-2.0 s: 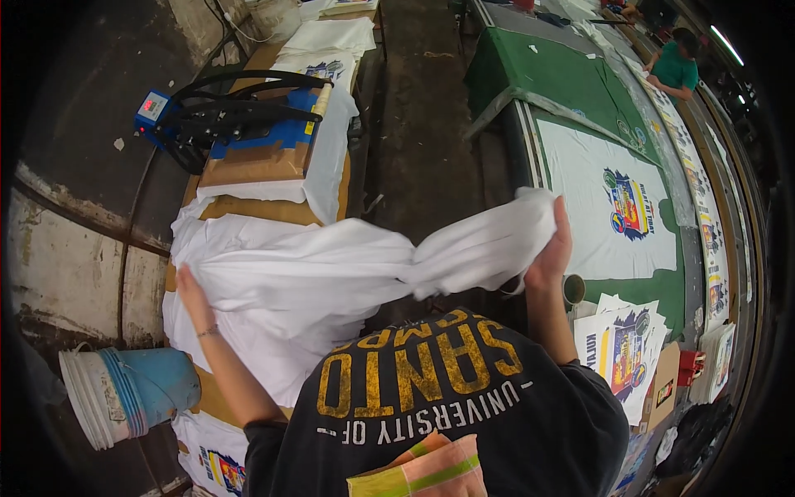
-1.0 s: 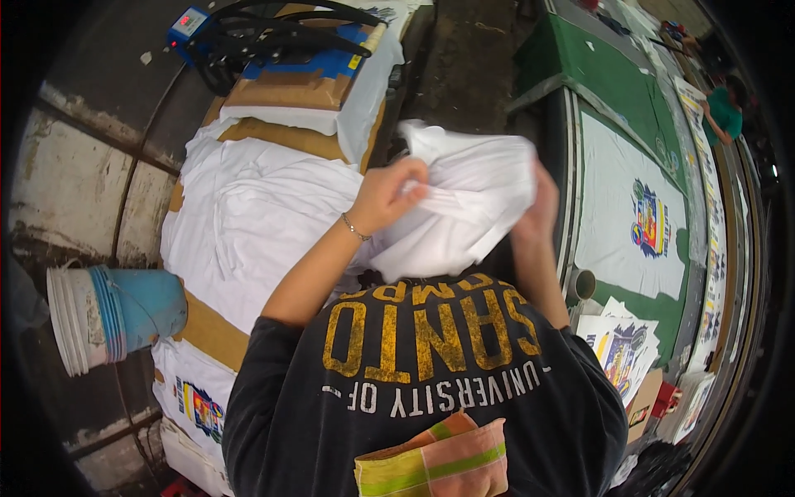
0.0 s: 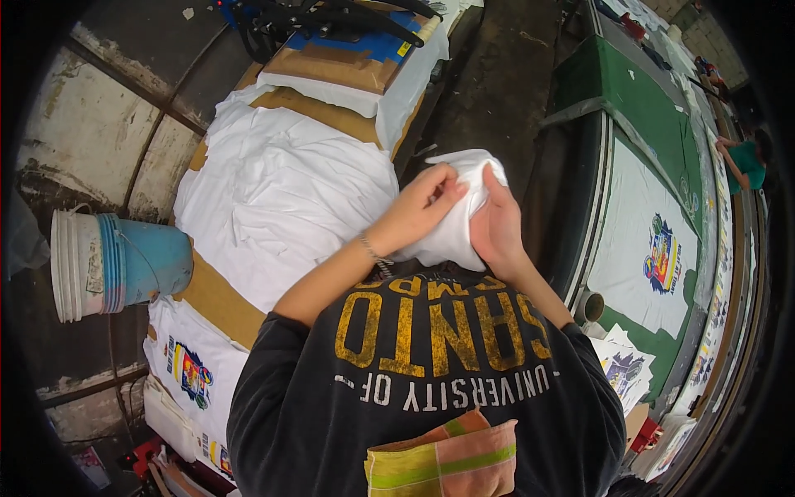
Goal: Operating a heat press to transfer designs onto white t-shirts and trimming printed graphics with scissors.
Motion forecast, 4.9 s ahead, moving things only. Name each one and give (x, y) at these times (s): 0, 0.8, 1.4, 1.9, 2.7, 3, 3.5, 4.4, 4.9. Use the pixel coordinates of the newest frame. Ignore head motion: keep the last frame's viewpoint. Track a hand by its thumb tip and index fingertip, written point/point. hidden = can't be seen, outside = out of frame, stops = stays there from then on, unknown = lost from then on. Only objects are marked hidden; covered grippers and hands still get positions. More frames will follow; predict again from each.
plain white shirt: (460, 211) (484, 212) (545, 178) (601, 233) (549, 217) (544, 245) (494, 212) (584, 192) (464, 173)
plain white shirt: hidden hidden (466, 222) (382, 204) hidden hidden hidden hidden hidden
plain white shirt: hidden hidden hidden hidden (360, 177) (335, 187) (335, 187) hidden hidden
left hand: (448, 185)/(445, 180) (461, 177)/(457, 172) (451, 203)/(456, 190) (332, 178)/(323, 165) (268, 150)/(279, 151) (284, 129)/(276, 122) (464, 238)/(457, 224) (251, 156)/(239, 156) (463, 190)/(469, 176)
right hand: (496, 168)/(474, 162) (513, 166)/(497, 172) (598, 179)/(588, 167) (652, 207)/(645, 195) (631, 224)/(622, 210) (633, 212)/(620, 210) (533, 166)/(512, 170) (600, 166)/(569, 169) (465, 243)/(456, 212)

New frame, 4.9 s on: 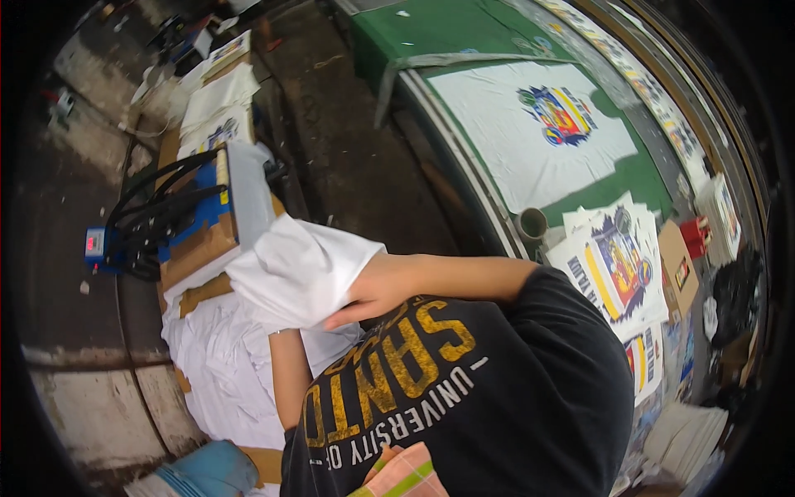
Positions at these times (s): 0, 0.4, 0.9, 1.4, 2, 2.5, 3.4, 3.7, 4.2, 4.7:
plain white shirt: (302, 271) (338, 270) (326, 233) (334, 214) (303, 191) (247, 239) (188, 347) (190, 378) (258, 370) (265, 344)
left hand: (317, 278)/(318, 260) (340, 269)/(323, 239) (225, 312)/(235, 277) (179, 332)/(187, 308) (142, 366)/(140, 350) (149, 403)/(149, 388) outside outside outside (260, 390)/(254, 397)
right hand: (335, 323)/(320, 302) (371, 191)/(344, 232) (432, 122)/(416, 124) (437, 81)/(422, 82) (382, 32)/(373, 23) (317, 72)/(296, 55) (204, 44)/(194, 33) (168, 61)/(161, 53) (163, 253)/(158, 252) (219, 236)/(209, 237)

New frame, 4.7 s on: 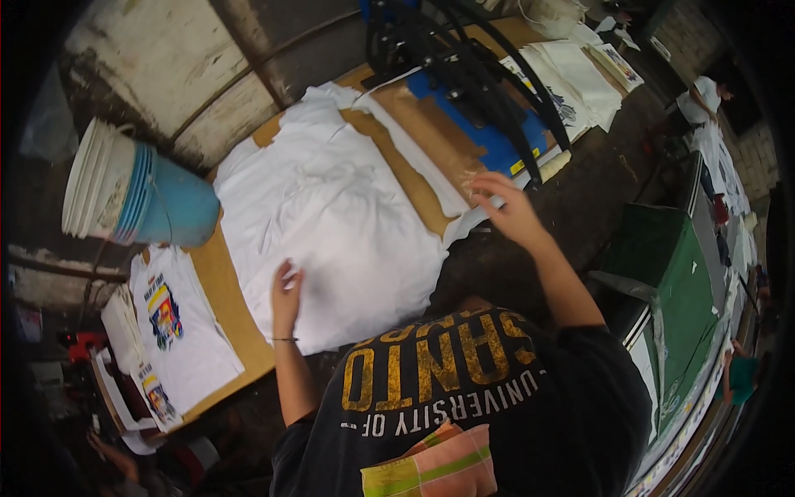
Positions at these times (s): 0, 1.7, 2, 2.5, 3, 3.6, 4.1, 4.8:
blue heat press: (472, 106) (490, 102) (484, 103) (480, 107) (474, 109) (467, 105) (463, 113) (485, 98)
left hand: (300, 275)/(287, 263) (525, 180)/(522, 179) (528, 180)/(524, 180) (529, 177)/(525, 179) (527, 178)/(523, 179) (524, 177)/(520, 177) (529, 186)/(525, 185) (553, 166)/(550, 161)
right hand: (480, 199)/(474, 184) (533, 176)/(536, 178) (532, 180)/(533, 180) (534, 178)/(535, 177) (536, 175)/(537, 175) (535, 172)/(537, 171) (538, 179)/(539, 177) (561, 164)/(562, 164)

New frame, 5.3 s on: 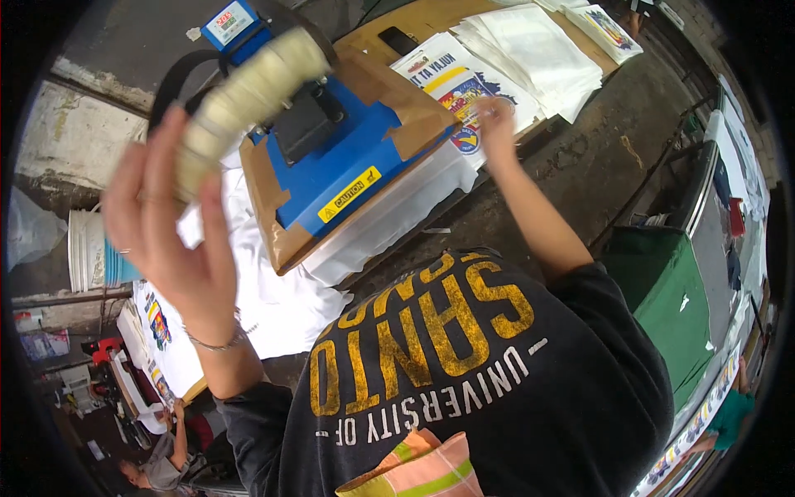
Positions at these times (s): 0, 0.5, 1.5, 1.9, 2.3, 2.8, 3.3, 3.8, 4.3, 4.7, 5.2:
blue heat press: (323, 143) (276, 127) stops
white printed shirt: (385, 217) (385, 217) (385, 217) (385, 217) (385, 217) (384, 160) (393, 177) (331, 277) hidden outside outside
white transfer paper sheet: hidden (357, 163) (545, 37) stops
left hand: (204, 172)/(173, 126) (236, 364)/(146, 287) (491, 144)/(478, 124) (489, 145)/(474, 123) (481, 190)/(467, 187) (313, 289)/(312, 284) (282, 287)/(281, 278) (336, 473)/(324, 456) outside unknown
right hand: (469, 104)/(477, 99) (404, 139)/(411, 122) (574, 64)/(589, 69) (516, 107)/(521, 97) (515, 107)/(517, 97) (468, 149)/(457, 147) (462, 112)/(454, 113) (423, 219)/(410, 222) (248, 442)/(245, 444) unknown

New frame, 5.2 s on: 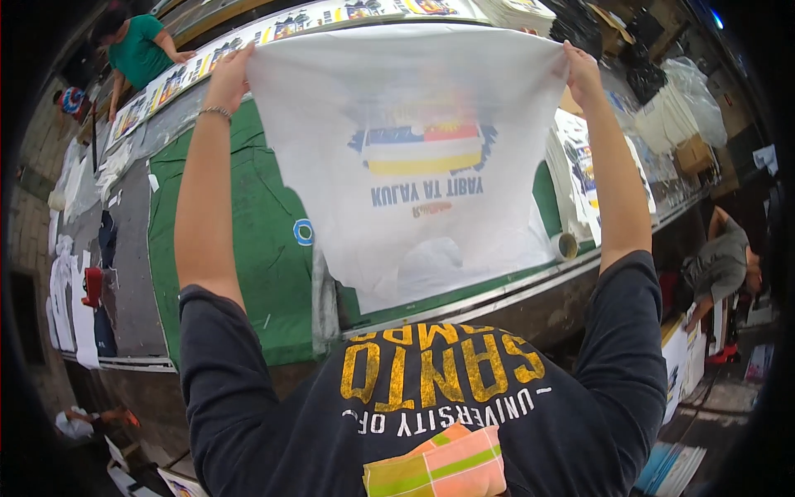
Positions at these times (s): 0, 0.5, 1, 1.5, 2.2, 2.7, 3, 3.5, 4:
white printed shirt: (416, 155) (447, 6) (474, 101) (459, 149) (457, 165) (452, 155) (457, 159) (476, 165) (467, 170)
roll of tape: (566, 246) (566, 246) (566, 246) (566, 246) (566, 246) (566, 246) (566, 246) (566, 246) (586, 210)
left hand: (250, 42)/(254, 49) outside (338, 91)/(342, 100) (367, 220)/(354, 201) (353, 255)/(356, 232) (362, 252)/(350, 244) (355, 251)/(346, 249) (350, 254)/(339, 242) (350, 255)/(337, 242)
right hand: (565, 38)/(562, 44) (601, 11)/(594, 10) (592, 131)/(589, 137) (554, 218)/(556, 214) (569, 258)/(565, 247) (565, 253)/(567, 232) (566, 249)/(568, 246) (559, 249)/(570, 236) (578, 233)/(581, 228)

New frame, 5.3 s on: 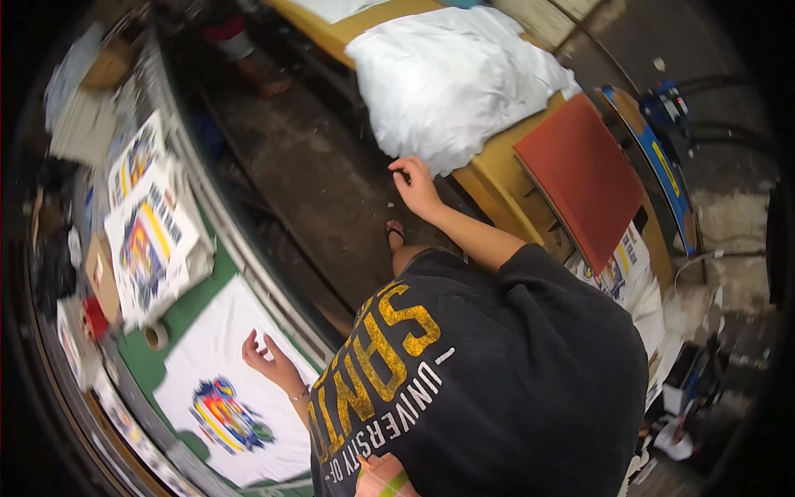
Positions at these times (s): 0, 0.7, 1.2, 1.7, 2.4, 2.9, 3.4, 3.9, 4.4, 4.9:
plain white shirt: (435, 93) (432, 118) (431, 73) (474, 13) (670, 274) (589, 229) (617, 241) (637, 234) (597, 239) (593, 242)
left hand: (267, 338)/(255, 333) (370, 90)/(370, 86) (397, 30)/(397, 29) outside (511, 96)/(501, 56) (544, 90)/(537, 82) (498, 184)/(506, 157) (540, 121)/(542, 123) (564, 91)/(567, 94) (542, 98)/(545, 107)
right hand: (397, 177)/(394, 170) (538, 131)/(544, 128) (567, 120)/(568, 125) (625, 202)/(626, 205) (659, 393)/(657, 393) (672, 275)/(669, 276) (615, 332)/(625, 329) (660, 311)/(658, 309) (674, 245)/(671, 239) (650, 289)/(642, 282)

